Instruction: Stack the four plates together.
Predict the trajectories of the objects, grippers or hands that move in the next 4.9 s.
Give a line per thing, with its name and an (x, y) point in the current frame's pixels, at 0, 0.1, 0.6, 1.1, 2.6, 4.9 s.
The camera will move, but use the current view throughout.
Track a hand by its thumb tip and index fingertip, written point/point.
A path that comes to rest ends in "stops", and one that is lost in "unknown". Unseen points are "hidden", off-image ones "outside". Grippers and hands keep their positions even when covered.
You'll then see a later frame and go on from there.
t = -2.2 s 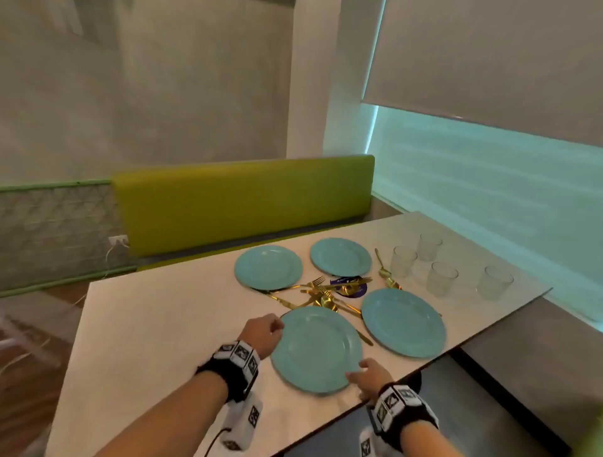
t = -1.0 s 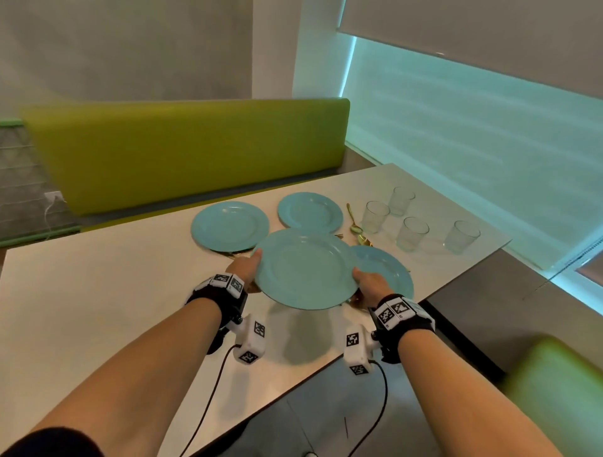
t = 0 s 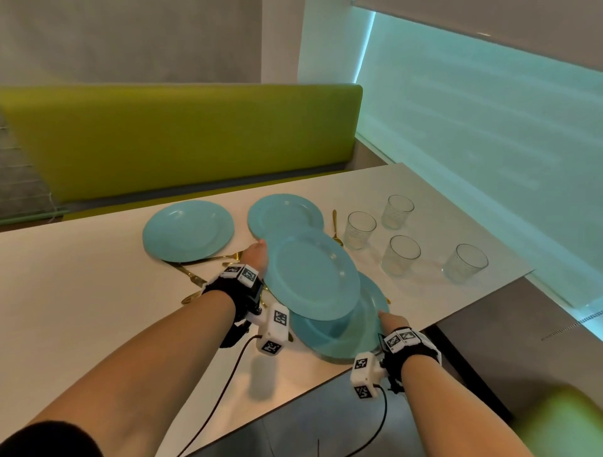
light blue plate: (311, 273) (316, 274) (340, 263) (303, 258) (228, 238) (236, 209)
light blue plate: (344, 320) (346, 317) (355, 297) (304, 267) (226, 243) hidden
left hand: (257, 241)/(261, 254) (263, 241)/(269, 255) (282, 230)/(285, 245) (239, 230)/(245, 237) (150, 222)/(156, 230) (177, 196)/(184, 209)
right hand: (381, 315)/(383, 327) (390, 311)/(390, 315) (408, 281)/(406, 286) (355, 263)/(354, 271) (271, 229)/(274, 240) (310, 205)/(314, 211)

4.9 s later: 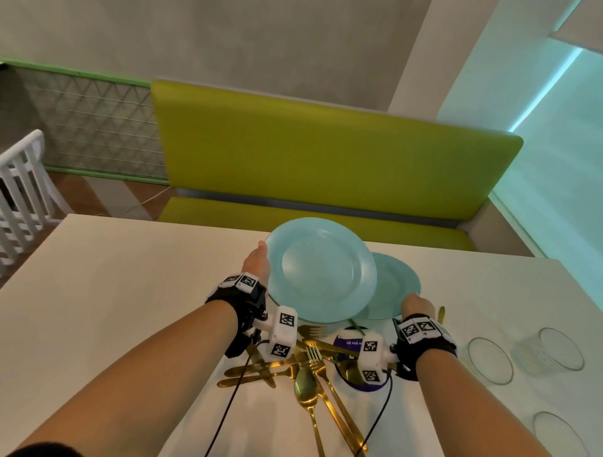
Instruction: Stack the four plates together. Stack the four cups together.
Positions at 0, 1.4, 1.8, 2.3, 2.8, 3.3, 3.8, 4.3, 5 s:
light blue plate: (320, 269) (167, 305) (150, 299) (141, 279) (140, 274) (138, 264) stops
left hand: (262, 240)/(265, 251) (70, 279)/(82, 289) (57, 271)/(65, 287) (53, 260)/(59, 272) (42, 258)/(55, 258) (99, 236)/(95, 231) (294, 276)/(299, 266) (370, 305)/(368, 297) (445, 343)/(422, 313)
right hand: (415, 300)/(417, 305) (198, 297)/(197, 313) (176, 296)/(179, 303) (159, 271)/(165, 282) (158, 264)/(164, 275) (190, 275)/(191, 279) (411, 393)/(407, 390) (452, 375)/(502, 390) (453, 356)/(485, 356)

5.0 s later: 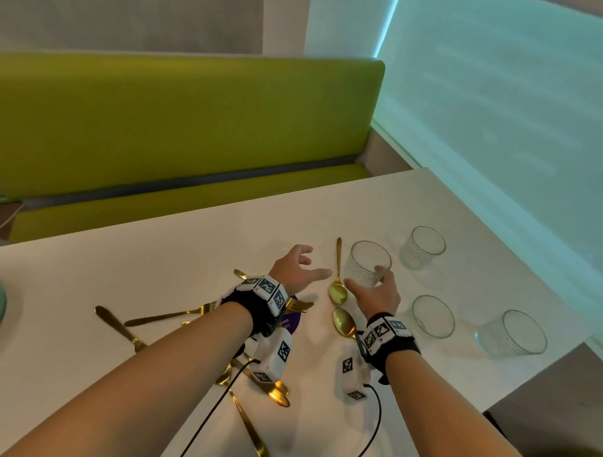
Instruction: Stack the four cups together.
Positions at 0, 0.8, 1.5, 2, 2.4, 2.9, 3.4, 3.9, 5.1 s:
clear drinking glass: (367, 265) (350, 279) (318, 282) (209, 327) outside outside outside outside outside
clear drinking glass: (429, 317) (429, 317) (427, 319) (308, 330) (51, 402) outside outside outside outside
left hand: (331, 270)/(312, 251) (367, 295)/(340, 266) (336, 297)/(307, 270) (230, 345)/(207, 304) outside outside outside outside outside
right hand: (347, 279)/(374, 268) (431, 332)/(453, 323) (402, 328)/(436, 321) (278, 347)/(321, 325) (10, 445)/(94, 380) outside outside outside outside

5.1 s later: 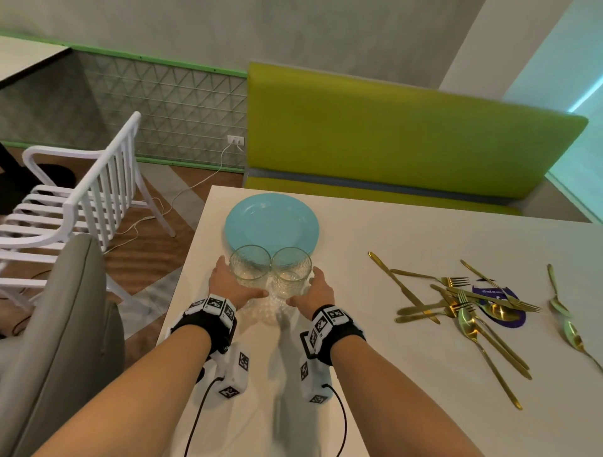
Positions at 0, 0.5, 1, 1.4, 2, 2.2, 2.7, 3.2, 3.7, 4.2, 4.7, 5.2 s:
clear drinking glass: outside outside outside outside outside outside outside outside (481, 302) (313, 309) (251, 313) (248, 310)
clear drinking glass: outside outside outside outside outside outside outside outside (562, 338) (373, 323) (309, 320) (298, 317)
left hand: (267, 292)/(222, 257) (387, 236)/(336, 195) (548, 267)/(534, 254) outside/(596, 280) outside outside outside outside (506, 334)/(472, 284) (329, 333)/(301, 292) (264, 337)/(238, 300) (262, 336)/(236, 296)
right hand: (288, 299)/(315, 268) (408, 291)/(434, 273) outside outside outside outside outside outside (536, 340)/(574, 343) (353, 340)/(385, 323) (289, 341)/(322, 315) (281, 341)/(312, 312)

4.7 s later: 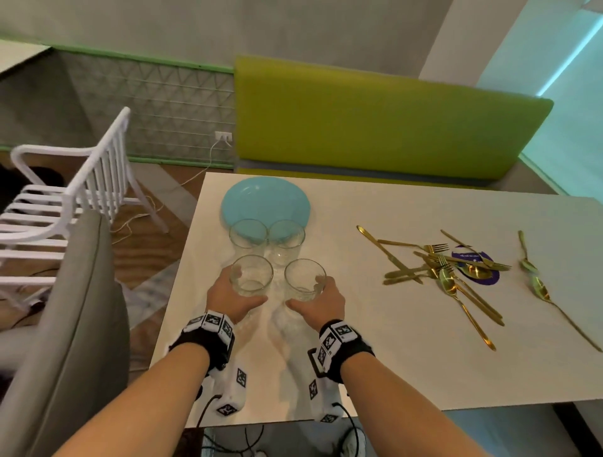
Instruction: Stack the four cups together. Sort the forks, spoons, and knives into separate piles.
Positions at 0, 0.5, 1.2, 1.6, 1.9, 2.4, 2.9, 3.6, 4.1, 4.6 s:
clear drinking glass: (252, 278) (248, 276) (244, 266) stops
clear drinking glass: (304, 282) (294, 280) (280, 265) stops
gold fork: (416, 246) (416, 246) (416, 246) (416, 246) (416, 246) (416, 246) (420, 248) (410, 220) (408, 231) (441, 237)
gold fork: hidden hidden hidden hidden hidden hidden (413, 274) (407, 280) (422, 256) (429, 250)
left hand: (265, 297)/(239, 268) (263, 298)/(237, 266) (260, 293)/(214, 261) (294, 257)/(231, 215) (336, 216)/(319, 194) (415, 234)/(411, 226) (412, 242)/(408, 243) (405, 226)/(402, 228) (405, 240)/(404, 238) (432, 243)/(440, 247)
right hand: (288, 299)/(316, 278) (280, 300)/(307, 276) (282, 302)/(303, 271) (308, 296)/(333, 261) (374, 279)/(388, 259) (488, 286)/(489, 283) (463, 280)/(460, 281) (424, 272)/(426, 279) (420, 253)/(419, 263) (434, 243)/(439, 249)

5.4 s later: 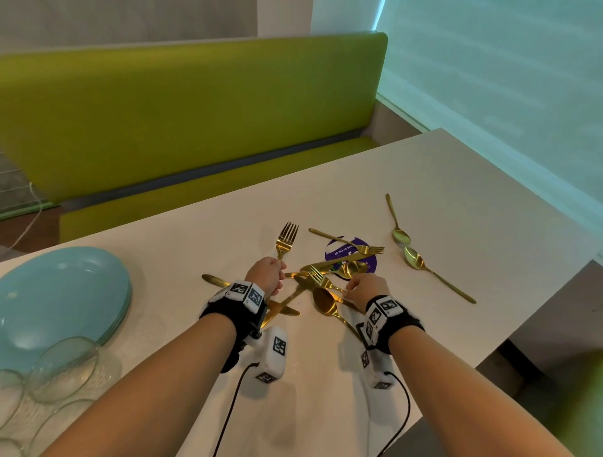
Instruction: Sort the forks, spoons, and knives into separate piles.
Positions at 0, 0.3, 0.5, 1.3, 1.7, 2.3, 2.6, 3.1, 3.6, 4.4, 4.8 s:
gold fork: (281, 253) (279, 253) (273, 248) (298, 246) (299, 239) (275, 229) (272, 230) (280, 231) (290, 241) (307, 261) (307, 281)
gold fork: (283, 254) (281, 254) (275, 249) (299, 248) (300, 240) (277, 230) (273, 231) (280, 232) (290, 242) (307, 261) (307, 280)
gold fork: (334, 287) (338, 291) (341, 270) (296, 264) (298, 252) (276, 230) (273, 231) (280, 232) (290, 243) (307, 263) (307, 282)
gold fork: (347, 242) (347, 242) (347, 242) (347, 242) (347, 242) (343, 241) (342, 240) (300, 255) (303, 259) (305, 267) (305, 285)
left hand: (276, 261)/(285, 266) (277, 258)/(285, 262) (273, 256)/(281, 260) (297, 256)/(308, 259) (296, 249)/(307, 252) (269, 237)/(281, 241) (269, 237)/(279, 241) (274, 243)/(281, 242) (301, 261)/(310, 264) (306, 274)/(315, 273) (301, 296)/(315, 294)
right hand: (346, 289)/(347, 289) (348, 289)/(347, 290) (342, 271)/(342, 273) (300, 265)/(299, 267) (298, 257)/(300, 258) (353, 238)/(353, 241) (347, 237)/(347, 242) (300, 247)/(297, 245) (301, 253)/(298, 253) (310, 262)/(313, 274) (303, 285)/(304, 293)

